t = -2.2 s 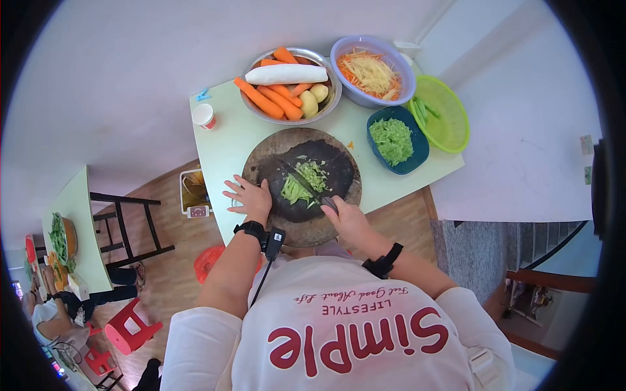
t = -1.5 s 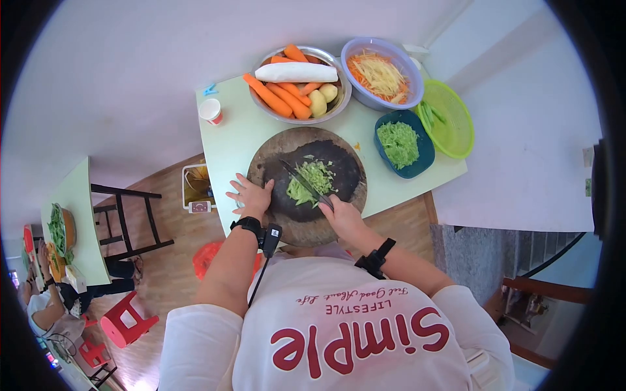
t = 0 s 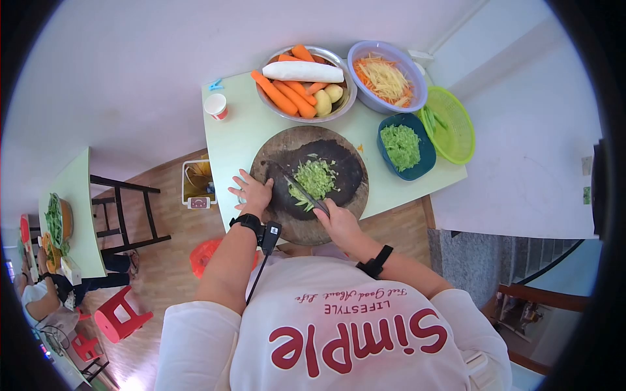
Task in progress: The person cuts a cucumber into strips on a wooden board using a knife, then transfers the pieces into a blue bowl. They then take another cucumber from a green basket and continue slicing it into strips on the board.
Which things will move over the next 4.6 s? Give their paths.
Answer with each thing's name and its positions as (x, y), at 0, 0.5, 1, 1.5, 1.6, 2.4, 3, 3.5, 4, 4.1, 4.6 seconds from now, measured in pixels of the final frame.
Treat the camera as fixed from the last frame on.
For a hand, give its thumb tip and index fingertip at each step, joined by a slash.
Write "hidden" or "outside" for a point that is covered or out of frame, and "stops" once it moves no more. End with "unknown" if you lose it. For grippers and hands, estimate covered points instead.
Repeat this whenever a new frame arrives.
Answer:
dark patterned cleaver: (302, 191) (303, 192) (300, 201) (319, 178) (319, 180) (312, 183) (308, 186) (304, 193) (324, 175) stops
right hand: (316, 211)/(325, 208) (318, 214)/(328, 213) (321, 221)/(330, 218) (333, 202)/(342, 200) (333, 200)/(342, 199) (327, 203)/(335, 202) (321, 203)/(330, 201) (322, 213)/(332, 211) (339, 199)/(347, 199) stops

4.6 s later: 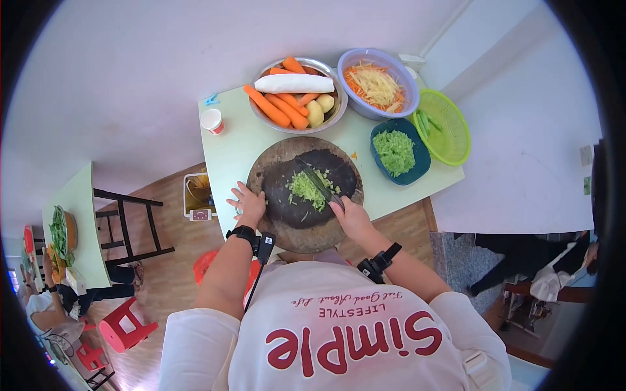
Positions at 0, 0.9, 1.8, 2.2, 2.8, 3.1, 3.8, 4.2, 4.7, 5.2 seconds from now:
dark patterned cleaver: (317, 182) (316, 189) (310, 206) (326, 183) (309, 178) (313, 192) (313, 195) (319, 226) (319, 186) (324, 186)
right hand: (331, 204)/(339, 206) (331, 209)/(338, 210) (326, 222)/(336, 220) (338, 200)/(349, 195) (326, 202)/(333, 206) (328, 208)/(337, 209) (328, 216)/(336, 218) (343, 233)/(351, 227) (337, 200)/(344, 196) (342, 198)/(348, 197)

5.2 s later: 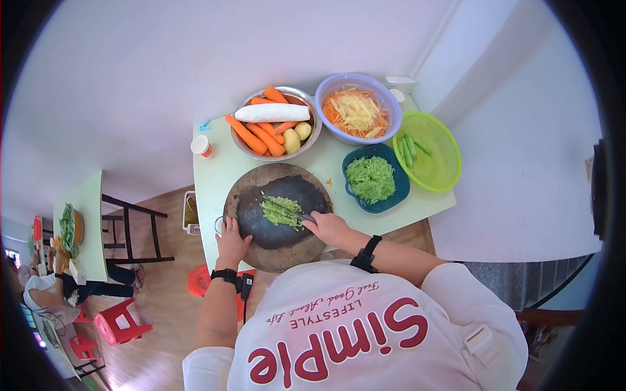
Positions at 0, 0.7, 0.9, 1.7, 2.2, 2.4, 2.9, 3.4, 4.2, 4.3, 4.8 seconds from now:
dark patterned cleaver: (288, 210) (321, 209) (315, 210) (338, 177) (406, 161) (363, 167) (281, 187) (302, 214) (315, 221) (304, 227) (302, 226)
pile of chopped cucumber: (282, 210) (282, 210) (282, 210) (328, 171) (381, 172) hidden hidden hidden hidden hidden hidden
left hand: (250, 236)/(232, 218) (266, 202)/(263, 188) (275, 206)/(269, 189) (337, 178)/(338, 162) (367, 173)/(365, 165) (308, 192)/(308, 188) (248, 234)/(248, 229) (253, 227)/(250, 219) (274, 232)/(266, 214) (275, 232)/(266, 214) (287, 225)/(283, 208)
right hand: (303, 223)/(313, 222) (335, 229)/(328, 242) (326, 233)/(318, 246) (351, 206)/(343, 219) (422, 185)/(420, 196) (390, 184)/(391, 193) (304, 197)/(308, 187) (324, 220)/(329, 221) (338, 235)/(337, 247) (329, 238)/(329, 250) (325, 233)/(324, 248)

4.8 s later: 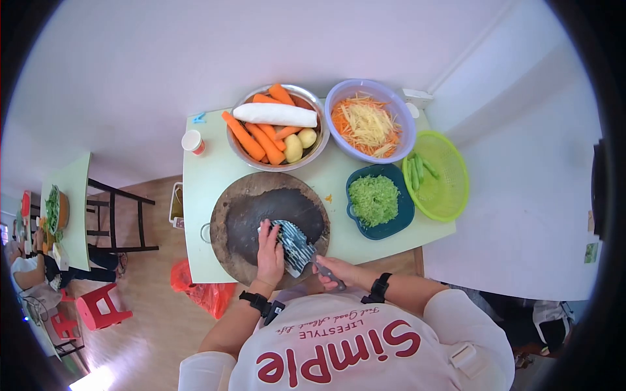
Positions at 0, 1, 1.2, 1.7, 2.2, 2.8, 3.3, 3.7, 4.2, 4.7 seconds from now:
dark patterned cleaver: (294, 246) (413, 220) (403, 216) (410, 239) (415, 207) (461, 202) (482, 232) (480, 238) (486, 196) (337, 217)
first bunch of cucumber pieces: hidden (426, 179) (426, 179) (426, 179) (426, 179) (426, 179) (431, 176) (420, 165) (455, 168) (289, 238)
left hand: (278, 245)/(276, 225) (397, 223)/(408, 208) (404, 242)/(416, 229) (409, 238)/(420, 225) (400, 201)/(405, 177) (370, 218)/(377, 201) (416, 180)/(427, 170) (419, 168)/(423, 163) (440, 175)/(442, 163) (279, 242)/(281, 229)
right hand: (318, 257)/(315, 272) (423, 243)/(429, 236) (418, 246)/(427, 238) (418, 253)/(424, 243) (430, 225)/(418, 235) (464, 227)/(450, 229) (479, 256)/(469, 256) (479, 260)/(471, 261) (486, 223)/(479, 224) (375, 235)/(373, 229)

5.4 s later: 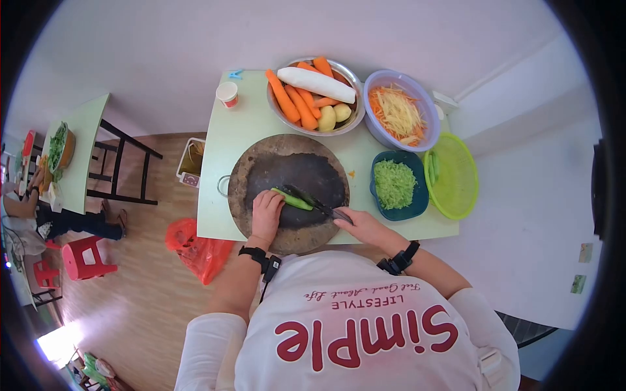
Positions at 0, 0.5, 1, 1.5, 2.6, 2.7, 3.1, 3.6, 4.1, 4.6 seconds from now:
dark patterned cleaver: (309, 199) (301, 192) (300, 200) (300, 200) (297, 199) (296, 199) (296, 200) (291, 197) (312, 182) (314, 216)
first bunch of cucumber pieces: (293, 200) (293, 199) (294, 199) (294, 198) (296, 204) (296, 205) (296, 206) (294, 206) (295, 199) (318, 199)
left hand: (283, 204)/(283, 197) (284, 202)/(283, 197) (284, 202)/(283, 197) (284, 202)/(284, 197) (282, 202)/(283, 198) (282, 202)/(283, 198) (282, 202)/(283, 199) (282, 204)/(283, 199) (282, 199)/(283, 191) (303, 207)/(305, 198)
right hand: (336, 222)/(336, 213) (328, 211)/(330, 206) (321, 218)/(325, 212) (322, 217)/(326, 212) (323, 216)/(325, 212) (323, 217)/(326, 212) (323, 218)/(326, 214) (315, 215)/(316, 206) (337, 203)/(337, 191) (335, 232)/(339, 210)

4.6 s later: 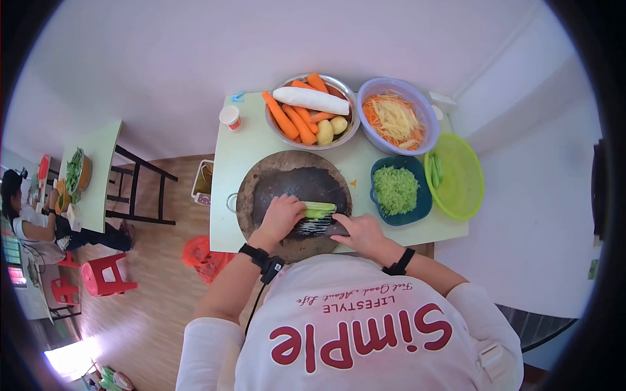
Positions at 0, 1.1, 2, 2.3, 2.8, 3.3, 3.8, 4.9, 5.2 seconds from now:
dark patterned cleaver: (313, 225) (470, 219) (483, 204) (436, 173) (308, 218) (309, 211) (307, 211) (301, 214) (300, 213)
first bunch of cucumber pieces: (317, 209) (295, 204) (295, 204) (295, 204) (309, 202) stops
second bunch of cucumber pieces: (436, 169) (436, 169) (459, 160) (364, 196) (293, 241) (304, 219) stops
left hand: (302, 217)/(304, 209) (434, 177)/(440, 170) (455, 167)/(459, 155) (364, 204)/(366, 188) (284, 246)/(290, 232) (294, 226)/(296, 213) (293, 226)/(291, 218) stops
right hand: (334, 239)/(336, 218) (461, 250)/(461, 248) (483, 232)/(480, 230) (451, 208)/(447, 207) (335, 232)/(337, 227) (338, 231)/(341, 225) (333, 229)/(340, 228) (324, 232)/(336, 230) (324, 230)/(337, 229)

